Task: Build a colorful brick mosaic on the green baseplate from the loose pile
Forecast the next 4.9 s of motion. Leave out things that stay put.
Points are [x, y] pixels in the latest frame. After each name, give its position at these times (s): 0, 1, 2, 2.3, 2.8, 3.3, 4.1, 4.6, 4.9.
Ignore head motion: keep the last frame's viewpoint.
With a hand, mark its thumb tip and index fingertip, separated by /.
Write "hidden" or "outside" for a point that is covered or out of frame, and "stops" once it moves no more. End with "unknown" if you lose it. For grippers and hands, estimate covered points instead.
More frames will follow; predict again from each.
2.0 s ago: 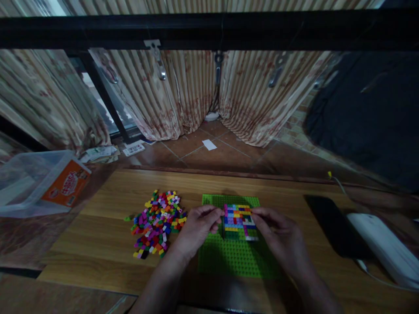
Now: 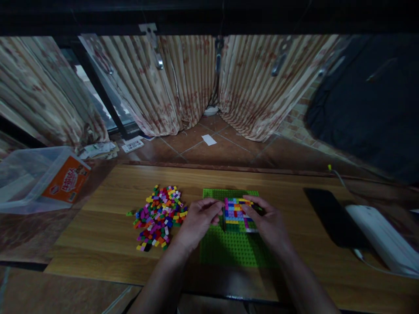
left hand: [228, 204]/[226, 212] [234, 211]/[231, 207] [224, 204]/[225, 208] [223, 206]/[224, 208] [227, 208]/[228, 209] [210, 198]/[211, 198] [154, 190]/[157, 190] [156, 192]/[160, 191] [158, 191]/[162, 191]
right hand: [242, 205]/[242, 199] [230, 219]/[228, 214] [249, 211]/[248, 208] [248, 211]/[248, 208] [247, 210]/[249, 204] [258, 203]/[260, 200] [185, 222]/[180, 220] [184, 219]/[181, 215] [183, 218]/[178, 219]

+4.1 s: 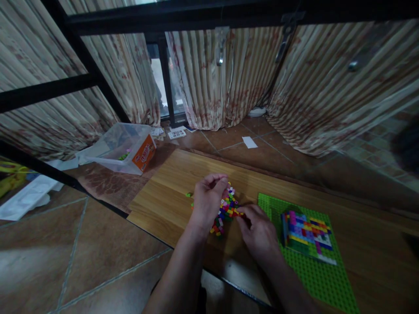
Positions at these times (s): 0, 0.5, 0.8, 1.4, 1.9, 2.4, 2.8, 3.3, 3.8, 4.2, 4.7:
yellow brick: [241, 214] [241, 214] [236, 210] [360, 218] [342, 232] [338, 229] [339, 228] hidden hidden hidden hidden
left hand: [230, 178]/[229, 178] [231, 180]/[232, 181] [233, 180]/[233, 180] [262, 197]/[262, 197] [288, 215]/[286, 216] [293, 218]/[293, 221] [299, 219]/[298, 220] [279, 206]/[277, 204] [242, 216]/[252, 218] [246, 217]/[251, 223] [250, 216]/[252, 223]
right hand: [240, 217]/[234, 213] [239, 213]/[235, 209] [238, 213]/[231, 212] [352, 221]/[354, 213] [338, 234]/[330, 232] [331, 231]/[329, 230] [334, 231]/[334, 227] [341, 231]/[340, 226] [346, 223]/[347, 221] stops

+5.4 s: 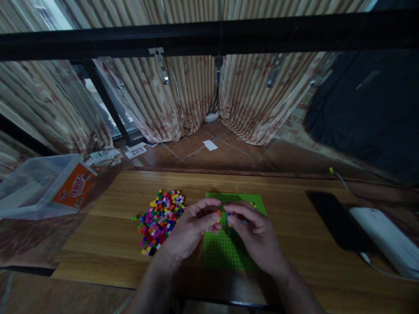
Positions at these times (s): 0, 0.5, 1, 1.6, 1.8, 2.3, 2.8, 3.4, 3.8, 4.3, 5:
orange brick: [219, 215] [249, 204] [232, 214] [229, 217] [230, 216] [231, 214] hidden hidden hidden hidden hidden
red brick: [185, 225] [185, 225] [185, 225] [185, 225] [185, 225] [185, 225] [185, 225] [208, 220] [221, 217] [225, 215] hidden
left hand: [221, 216]/[221, 206] [224, 216]/[222, 206] [226, 229]/[229, 216] [229, 241]/[239, 222] [230, 244]/[240, 226] [225, 236]/[232, 217] [182, 201]/[183, 192] [183, 203]/[186, 198] [206, 213]/[211, 209] [227, 224]/[231, 214] [228, 225]/[233, 218]
right hand: [231, 218]/[224, 210] [249, 208]/[246, 206] [234, 216]/[231, 216] [234, 216]/[230, 218] [234, 218]/[229, 219] [234, 218]/[230, 218] [208, 233]/[200, 232] [198, 225]/[194, 227] [237, 217]/[232, 211] [236, 217]/[234, 217] [241, 218]/[240, 215]

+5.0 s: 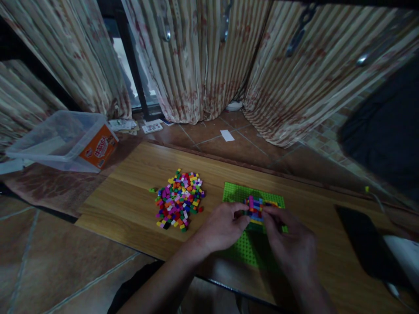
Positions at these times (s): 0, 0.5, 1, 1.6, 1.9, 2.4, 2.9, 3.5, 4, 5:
small yellow brick: hidden hidden hidden [245, 216] [245, 218] [267, 213] [256, 210] hidden hidden hidden
left hand: [250, 218]/[254, 212] [249, 218]/[253, 212] [248, 215]/[247, 201] [251, 218]/[251, 203] [249, 221]/[254, 204] [242, 211]/[244, 201] [247, 218]/[255, 212] [246, 220]/[251, 212] [189, 188]/[191, 187] [242, 204]/[241, 204]
right hand: [265, 215]/[262, 211] [263, 219]/[254, 211] [265, 219]/[256, 210] [252, 222]/[244, 212] [251, 223]/[244, 216] [270, 218]/[267, 214] [261, 213]/[259, 212] [262, 218]/[260, 216] [265, 218]/[262, 212] [266, 219]/[264, 210]

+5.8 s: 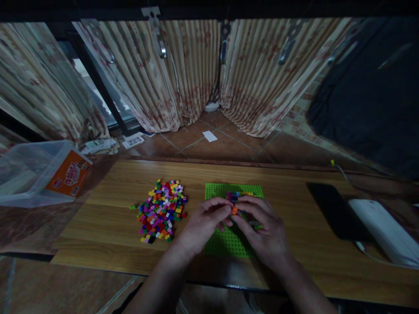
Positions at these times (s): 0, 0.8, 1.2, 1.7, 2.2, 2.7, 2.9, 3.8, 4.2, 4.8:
orange brick: [234, 211] [243, 206] [231, 207] stops
left hand: [235, 209]/[235, 211] [222, 206]/[226, 213] [227, 207]/[231, 212] [231, 206]/[232, 212] [232, 206]/[232, 212] [231, 207]/[231, 213] [224, 206]/[226, 207] [183, 198]/[188, 200] [203, 199]/[207, 199] [239, 210]/[240, 214]
right hand: [235, 217]/[235, 209] [246, 209]/[244, 207] [235, 209]/[234, 207] [236, 209]/[235, 206] [237, 206]/[235, 207] [237, 207]/[236, 208] [237, 209]/[237, 208] [243, 205]/[241, 205] [244, 206]/[241, 205] [240, 216]/[236, 209]

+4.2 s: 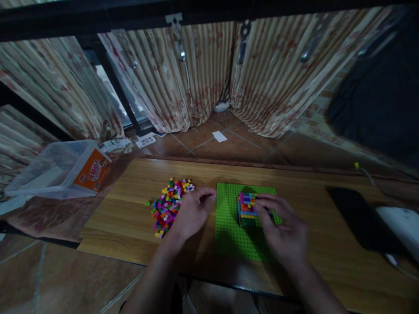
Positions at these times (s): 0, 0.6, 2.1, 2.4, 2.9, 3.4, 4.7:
dark purple brick: hidden [199, 202] [199, 202] [206, 203] [219, 204] [235, 205] [251, 209]
left hand: [216, 198]/[220, 198] [253, 211]/[254, 215] [239, 211]/[244, 211] [216, 201]/[223, 200] [195, 203]/[200, 205] [234, 207]/[239, 208] [238, 209]/[244, 208]
right hand: [258, 208]/[255, 206] [254, 217]/[250, 210] [256, 208]/[254, 209] [255, 209]/[254, 210] [263, 205]/[260, 204] [258, 211]/[253, 207] [254, 211]/[252, 209]

